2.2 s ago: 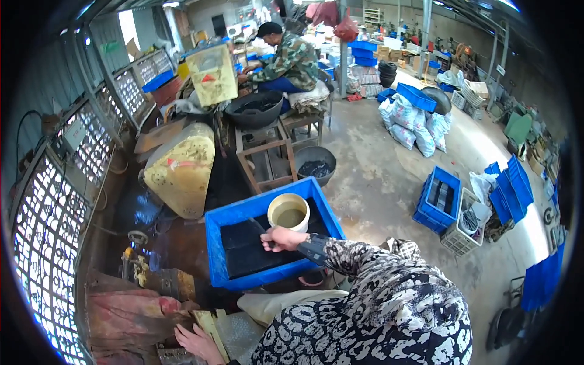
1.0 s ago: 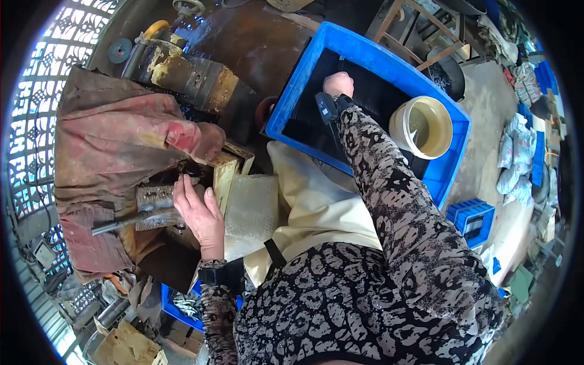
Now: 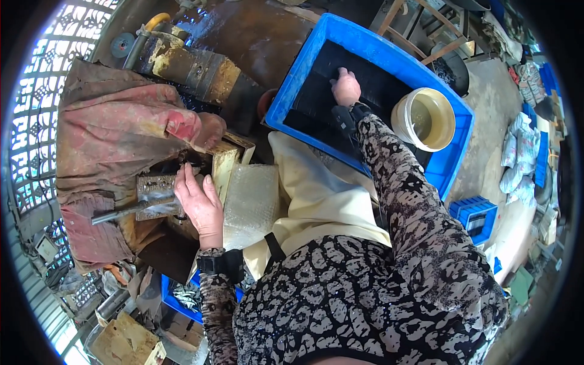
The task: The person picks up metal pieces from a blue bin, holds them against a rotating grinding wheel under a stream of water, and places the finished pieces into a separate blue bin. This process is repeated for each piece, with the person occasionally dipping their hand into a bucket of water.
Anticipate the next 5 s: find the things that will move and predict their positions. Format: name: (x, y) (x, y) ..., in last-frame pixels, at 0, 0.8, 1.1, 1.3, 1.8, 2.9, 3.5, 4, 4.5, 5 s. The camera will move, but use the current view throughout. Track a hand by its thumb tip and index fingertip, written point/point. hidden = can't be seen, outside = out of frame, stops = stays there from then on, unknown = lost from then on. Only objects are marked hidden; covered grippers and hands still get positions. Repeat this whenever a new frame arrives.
left hand: (208, 177)/(188, 164) (208, 173)/(189, 161) (217, 189)/(198, 179) (220, 230)/(207, 225) (218, 312)/(210, 313) (219, 293)/(208, 290) (207, 308)/(207, 308) (202, 310)/(200, 308) (210, 295)/(211, 294) (210, 305)/(209, 304)
right hand: (331, 81)/(340, 71) (323, 78)/(336, 74) (310, 85)/(322, 87) (280, 99)/(292, 94) (186, 203)/(179, 185) (201, 185)/(198, 175) (203, 183)/(200, 173) (202, 182)/(200, 172) (201, 186)/(203, 177) (188, 193)/(189, 182)

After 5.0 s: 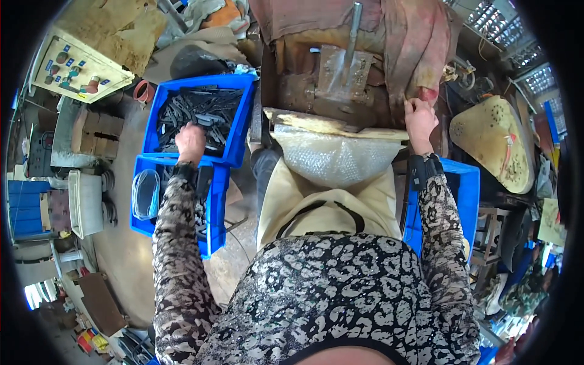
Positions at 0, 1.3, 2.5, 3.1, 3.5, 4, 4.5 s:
dark metal blade blank: hidden hidden (278, 206) hidden hidden hidden (305, 70)
left hand: (199, 134)/(197, 133) (272, 184)/(266, 186) (272, 224)/(271, 225) (258, 166)/(253, 165) (270, 173)/(265, 177) (264, 163)/(268, 151) (295, 94)/(303, 79)
right hand: (408, 99)/(412, 100) (369, 86)/(374, 92) (368, 219)/(368, 218) (384, 182)/(390, 182) (400, 181)/(402, 183) (407, 77)/(413, 79) (346, 3)/(363, 4)

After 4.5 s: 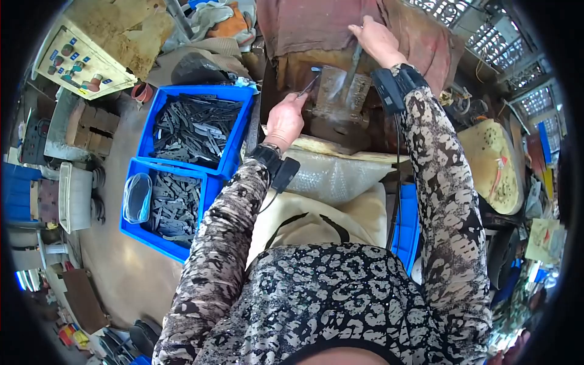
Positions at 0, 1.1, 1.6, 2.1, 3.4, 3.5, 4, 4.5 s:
dark metal blade blank: (308, 87) (311, 88) (309, 90) (310, 88) (319, 89) (328, 88) (330, 91) hidden
dark metal blade blank: hidden hidden hidden hidden hidden hidden (385, 113) (386, 146)
hinged metal clamp plate with lever handle: (345, 90) (348, 90) (346, 91) (346, 91) (347, 111) stops
left hand: (297, 109)/(306, 95) (301, 109)/(307, 98) (300, 110)/(307, 100) (300, 108)/(306, 100) (304, 105)/(300, 106) (315, 106)/(309, 107) (318, 111)/(330, 98) (314, 105)/(328, 102)
right hand: (353, 26)/(368, 27) (351, 23)/(369, 25) (348, 23)/(371, 26) (355, 30)/(369, 31) (352, 160)/(356, 147) (358, 136)/(360, 129) (378, 114)/(371, 110) (381, 148)/(373, 146)

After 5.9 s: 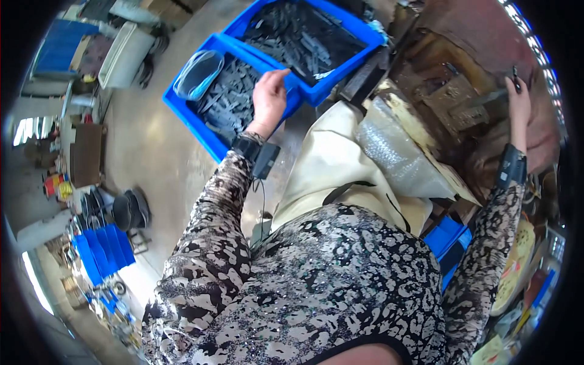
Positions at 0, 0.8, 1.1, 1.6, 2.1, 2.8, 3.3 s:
dark metal blade blank: (516, 80) (499, 114) (492, 144) (482, 148) (472, 146) (476, 149) (471, 147)
dark metal blade blank: hidden hidden hidden (272, 54) (380, 78) (402, 74) (445, 84)
left hand: (282, 85)/(288, 74) (262, 104)/(258, 101) (257, 105)/(253, 106) (258, 43)/(260, 43) (381, 48)/(389, 54) (407, 74)/(416, 64) (430, 89)/(441, 92)
right hand: (508, 78)/(515, 77) (493, 113)/(501, 111) (485, 144)/(486, 143) (479, 145)/(479, 139) (468, 154)/(465, 150) (472, 152)/(474, 155) (469, 149)/(471, 154)

